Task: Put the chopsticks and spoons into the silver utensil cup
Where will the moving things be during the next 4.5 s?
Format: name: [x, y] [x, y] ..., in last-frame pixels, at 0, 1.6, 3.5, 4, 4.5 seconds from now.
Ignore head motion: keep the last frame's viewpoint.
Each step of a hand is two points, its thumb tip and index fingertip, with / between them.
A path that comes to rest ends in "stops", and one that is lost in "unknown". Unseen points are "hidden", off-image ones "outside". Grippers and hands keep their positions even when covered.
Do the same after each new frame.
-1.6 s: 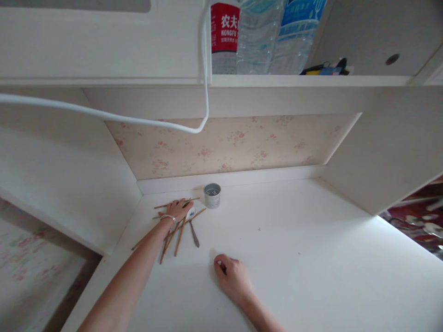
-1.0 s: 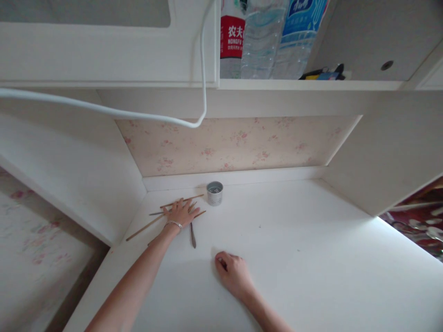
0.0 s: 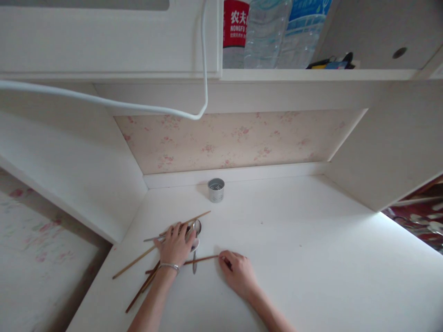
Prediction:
silver utensil cup: [217, 190] [238, 226] [240, 233] stops
light wooden chopstick: [186, 222] [185, 231] [185, 231] [191, 229] [205, 193]
brown wooden chopstick: [187, 263] [181, 289] stops
slim metal spoon: [161, 237] [167, 244] stops
left hand: [192, 233]/[189, 225] [193, 293]/[197, 296] [181, 233]/[181, 233] [191, 232]/[191, 233] [208, 192]/[209, 187]
right hand: [223, 259]/[220, 261] [242, 234]/[242, 231] unknown

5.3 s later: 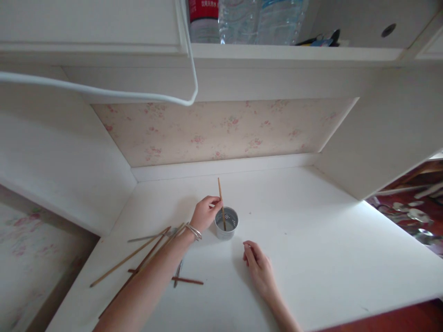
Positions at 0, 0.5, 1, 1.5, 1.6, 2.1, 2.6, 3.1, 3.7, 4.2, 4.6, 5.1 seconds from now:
brown wooden chopstick: [174, 279] [174, 279] [159, 274] [163, 268] [167, 268] [208, 251] [260, 186] [232, 201] [226, 202] [229, 205] [226, 208] [226, 208]
light wooden chopstick: [155, 255] [155, 255] [155, 255] [155, 255] [155, 255] [155, 255] [155, 255] [155, 255] [155, 255] [155, 255] [155, 255] [161, 247]
left hand: [223, 202]/[223, 202] [205, 239]/[208, 241] unknown
right hand: [247, 247]/[242, 247] [242, 251]/[239, 252] [156, 286]/[159, 277] [167, 269]/[164, 262] [167, 268]/[167, 263] [192, 247]/[188, 254] [245, 192]/[242, 199] [227, 206]/[224, 210] [223, 206]/[223, 215] [224, 215]/[221, 211] [224, 211]/[219, 215] [228, 214]/[222, 211]

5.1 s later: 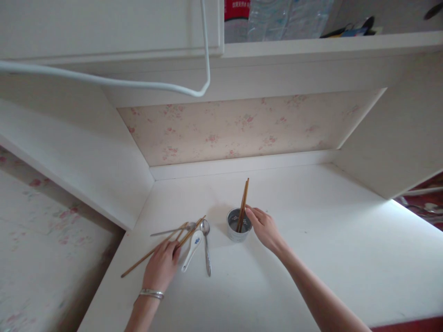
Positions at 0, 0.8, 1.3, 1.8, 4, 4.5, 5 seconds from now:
light wooden chopstick: [183, 242] [190, 216] [229, 190] [242, 204] hidden hidden [237, 204]
light wooden chopstick: [177, 249] [177, 249] [177, 249] [177, 249] [211, 242] [249, 195] [242, 204]
left hand: [178, 247]/[180, 245] [194, 220]/[194, 216] [234, 192]/[233, 192] [241, 204]/[243, 204] unknown
right hand: [248, 210]/[241, 208] [263, 230]/[255, 227] [265, 229]/[257, 223] [266, 227]/[259, 222] [212, 231]/[203, 229] [249, 196]/[248, 194] [245, 207]/[240, 206]

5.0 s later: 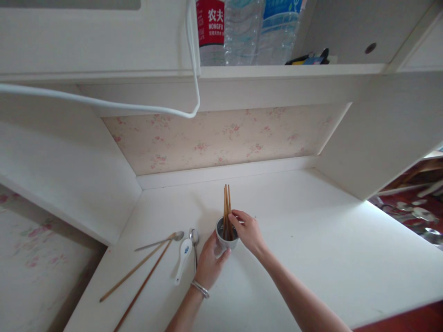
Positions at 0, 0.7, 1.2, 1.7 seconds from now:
left hand: [230, 249]/[222, 228] [155, 265]/[156, 264] [134, 269]/[136, 274] [129, 267]/[127, 270]
right hand: [232, 215]/[228, 213] [244, 235]/[243, 220] [245, 235]/[243, 224] [244, 235]/[241, 226]

